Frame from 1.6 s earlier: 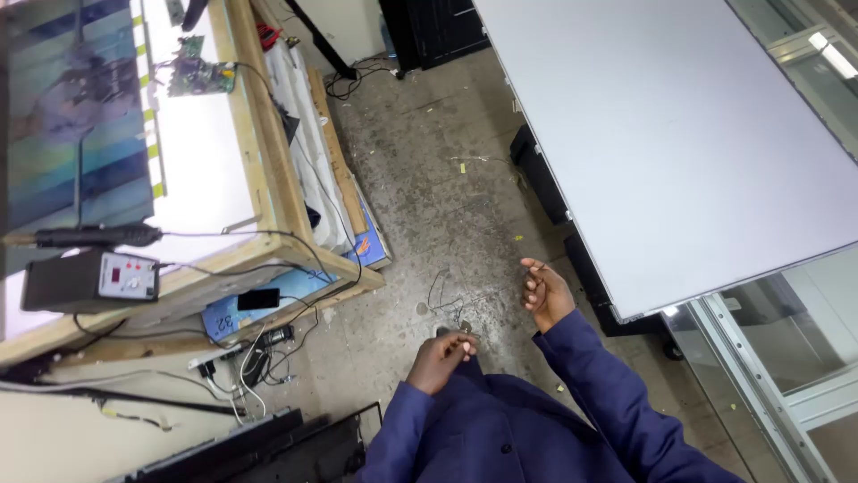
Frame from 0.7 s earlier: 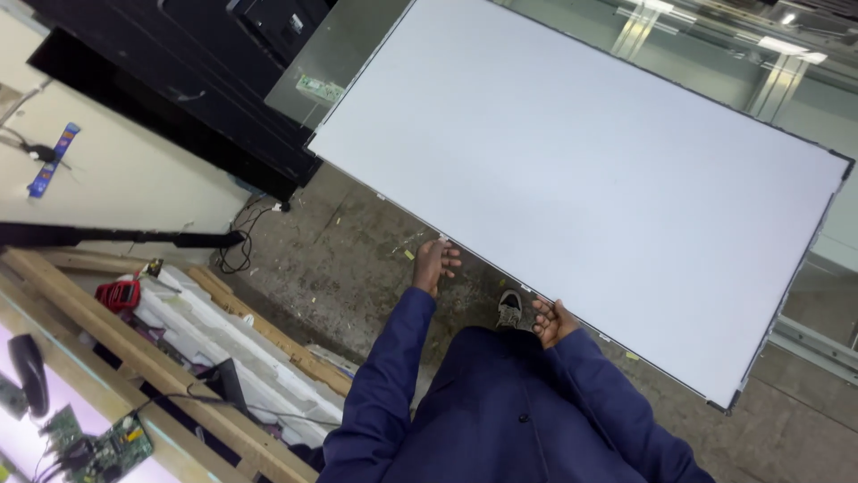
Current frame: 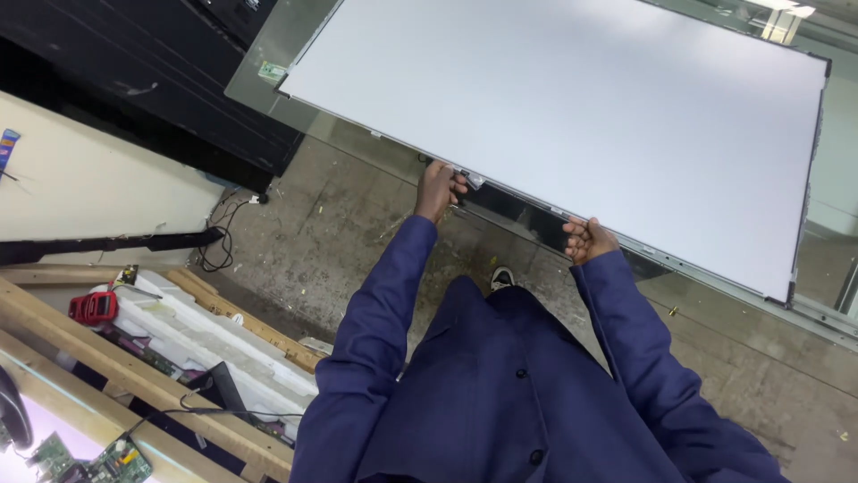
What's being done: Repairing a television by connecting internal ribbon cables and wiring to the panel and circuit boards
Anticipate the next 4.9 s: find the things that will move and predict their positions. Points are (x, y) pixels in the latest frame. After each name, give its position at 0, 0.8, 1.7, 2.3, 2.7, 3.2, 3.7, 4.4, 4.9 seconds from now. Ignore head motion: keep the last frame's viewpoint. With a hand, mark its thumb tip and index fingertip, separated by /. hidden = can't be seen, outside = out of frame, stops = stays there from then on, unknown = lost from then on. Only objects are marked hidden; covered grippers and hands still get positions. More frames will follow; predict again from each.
white TV backlight panel: (570, 121) (539, 96) stops
long black speaker housing with wires: (101, 246) (101, 246) (101, 246) (49, 241) (62, 236) (227, 273) (358, 317) (471, 443) (542, 455)
white flat cable with connector: hidden hidden hidden hidden hidden hidden (355, 348) outside outside
left hand: (449, 168)/(456, 167) (463, 197)/(459, 186) (219, 333)/(219, 326) (200, 302)/(202, 302) (200, 289)/(201, 291) (234, 288)/(232, 293) (350, 315)/(354, 302) (379, 414)/(431, 398) (427, 321)/(468, 350)
right hand: (592, 219)/(571, 217) (597, 233)/(579, 230) (191, 247)/(198, 254) outside (12, 244)/(15, 252) (169, 254)/(179, 259) (294, 310)/(283, 311) (308, 385)/(337, 397) outside

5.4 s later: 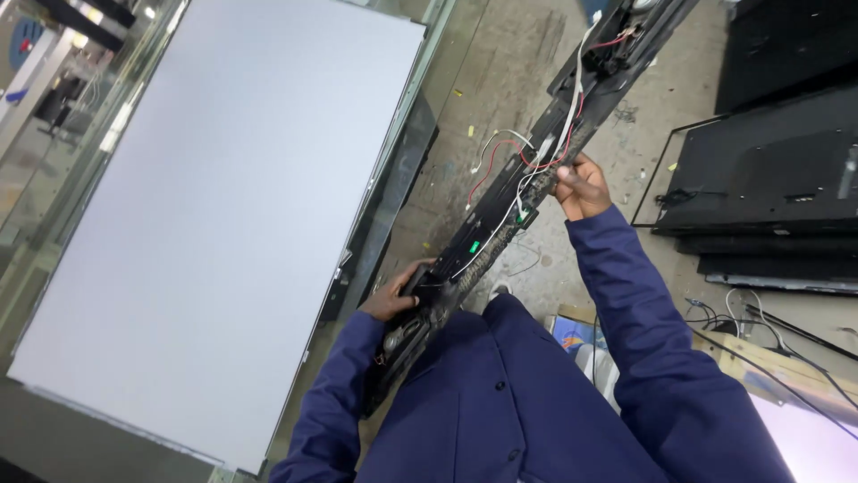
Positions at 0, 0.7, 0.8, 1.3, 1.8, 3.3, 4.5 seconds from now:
white TV backlight panel: (214, 221) (214, 221) (214, 221) (266, 201) (247, 195) (196, 146) (200, 112)
long black speaker housing with wires: (516, 195) (503, 117) (493, 126) (470, 147) (434, 154) (377, 150) (377, 150)
white flat cable with connector: (576, 94) (517, 49) (510, 63) (503, 76) (482, 80) (397, 127) (325, 149)
left hand: (415, 299)/(432, 260) (426, 249)/(419, 238) (408, 258)/(391, 257) (338, 266)/(347, 257) (312, 251)/(322, 246) (235, 223)/(233, 223) (171, 175)/(156, 167)
right hand: (559, 170)/(557, 151) (521, 99)/(521, 99) (517, 107)/(519, 109) (507, 120)/(508, 123) (480, 128)/(484, 130) (411, 152)/(425, 138) (280, 166)/(265, 164)

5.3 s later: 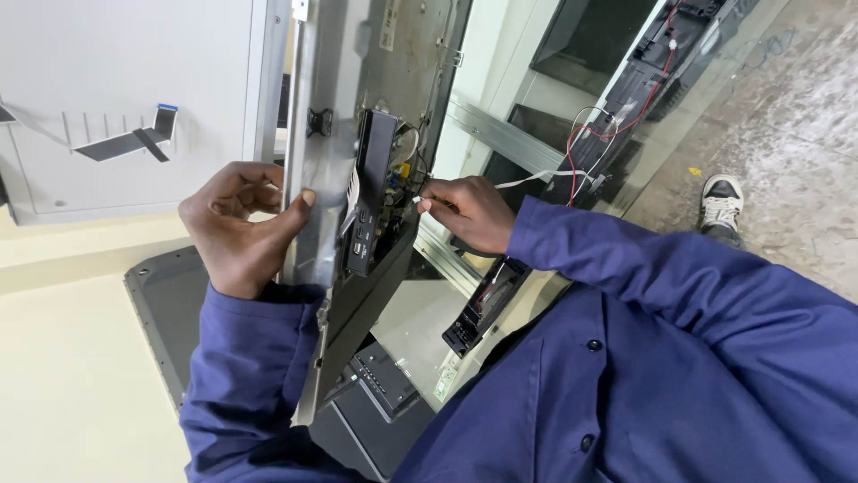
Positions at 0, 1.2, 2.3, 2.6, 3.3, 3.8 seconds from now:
white TV backlight panel: (362, 134) (352, 115) (335, 116) (341, 116) (337, 115) (342, 132)
white flat cable with connector: (516, 182) (532, 172) (508, 158) (516, 155) (490, 154) (477, 149)
left hand: (312, 188)/(283, 182) (271, 154)/(234, 144) (269, 141)/(236, 133) (272, 153)/(239, 146) (252, 159)/(215, 152) (226, 144)/(187, 126)
right hand: (429, 196)/(421, 208) (440, 165)/(435, 188) (427, 157)/(423, 162) (413, 163)/(408, 155) (386, 165)/(393, 161) (379, 158)/(398, 161)

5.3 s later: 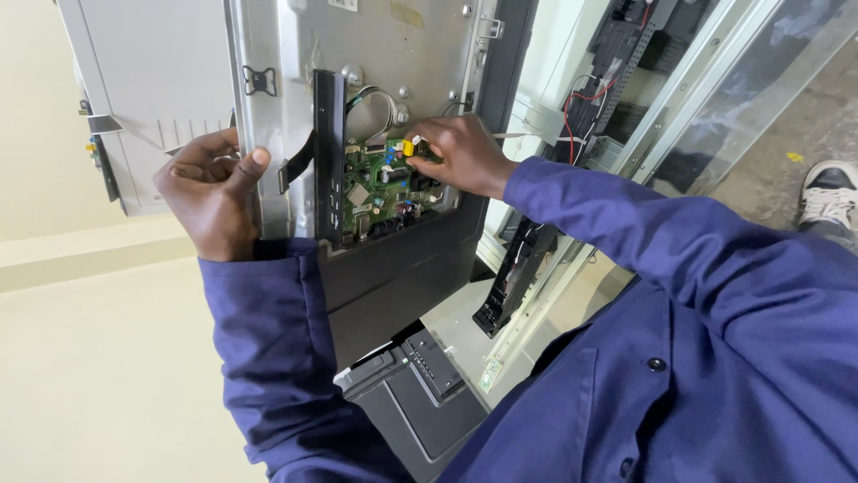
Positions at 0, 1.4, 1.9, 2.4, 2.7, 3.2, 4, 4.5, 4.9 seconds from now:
white TV backlight panel: (375, 134) (378, 129) (398, 123) (431, 114) (425, 98) (411, 89) (410, 77) stops
white flat cable with connector: (509, 136) (526, 146) (539, 144) (549, 141) (566, 123) (584, 114) (581, 124) (578, 125) (567, 129)
left hand: (275, 148)/(243, 135) (305, 171)/(276, 163) (352, 185)/(318, 178) (386, 185)/(351, 181) (389, 192)/(350, 187) (392, 192)/(349, 200) stops
right hand: (412, 159)/(409, 140) (436, 174)/(423, 177) (431, 164)/(416, 165) (445, 172)/(446, 176) (464, 156)/(450, 162) (452, 166)/(461, 167) (449, 171)/(464, 177) (446, 181)/(457, 183) (438, 193)/(450, 185)

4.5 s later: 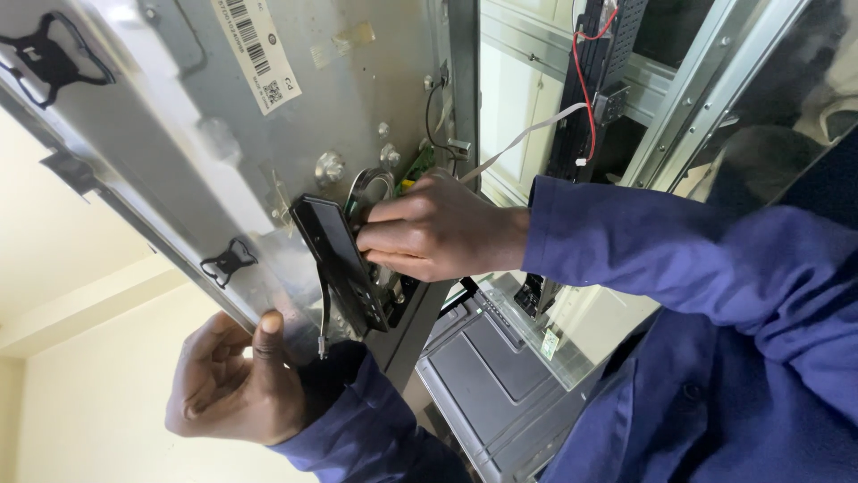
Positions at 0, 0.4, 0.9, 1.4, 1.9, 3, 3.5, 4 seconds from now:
white TV backlight panel: (268, 134) (267, 130) (275, 114) (294, 148) (290, 223) (358, 231) (423, 179) (474, 122)
long black speaker housing with wires: (587, 107) (587, 107) (587, 107) (587, 107) (587, 107) outside hidden hidden
white flat cable with connector: (516, 140) (510, 139) (490, 144) (466, 134) hidden hidden hidden hidden
left hand: (270, 309)/(236, 316) (272, 302)/(240, 311) (258, 302)/(243, 312) (260, 297)/(240, 297) (258, 331)/(259, 321) (357, 332)/(364, 312) (465, 324)/(466, 307) (548, 249)/(550, 248)
right hand: (362, 247)/(376, 245) (370, 249)/(373, 246) (360, 244)/(378, 245) (399, 244)/(382, 228) (581, 93)/(565, 52) (736, 17)/(731, 36) (713, 91)/(666, 49) (750, 26)/(701, 8)

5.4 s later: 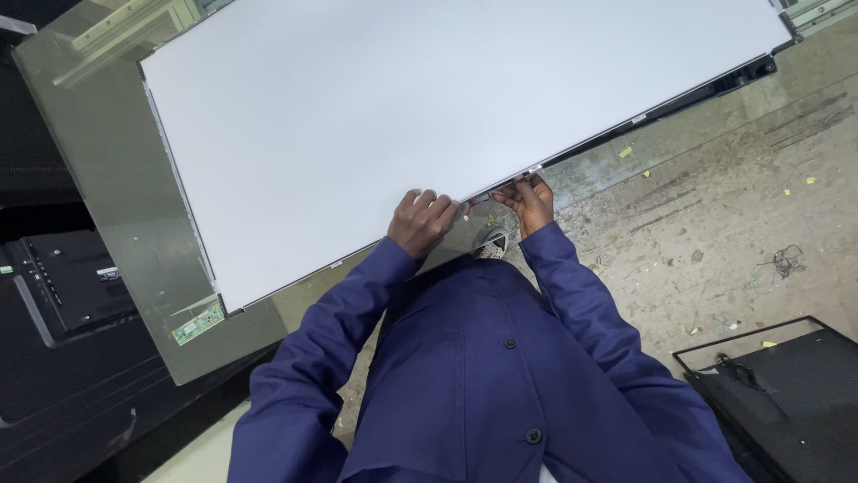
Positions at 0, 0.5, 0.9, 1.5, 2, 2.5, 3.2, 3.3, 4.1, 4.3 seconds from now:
white TV backlight panel: (429, 107) (416, 109) (395, 122) (377, 118) (440, 77) (517, 104) (517, 104) hidden hidden hidden
long black speaker housing with wires: (643, 123) (558, 161) (545, 167) (553, 169) (588, 143) (588, 143) (588, 143) (588, 143) hidden hidden
left hand: (454, 203)/(449, 209) (450, 200)/(449, 202) (448, 199)/(451, 199) (448, 198)/(452, 197) (478, 221)/(474, 195) (488, 337)/(508, 331) (660, 388)/(668, 391) (694, 392)/(696, 396) (808, 401)/(797, 394) (806, 423)/(799, 418)
right hand: (517, 179)/(518, 177) (521, 180)/(519, 179) (521, 176)/(521, 175) (530, 190)/(530, 185) (537, 243)/(546, 231) (507, 342)/(518, 336) (561, 346)/(560, 339) (575, 351)/(572, 346) (651, 362)/(640, 361) (657, 377)/(648, 374)

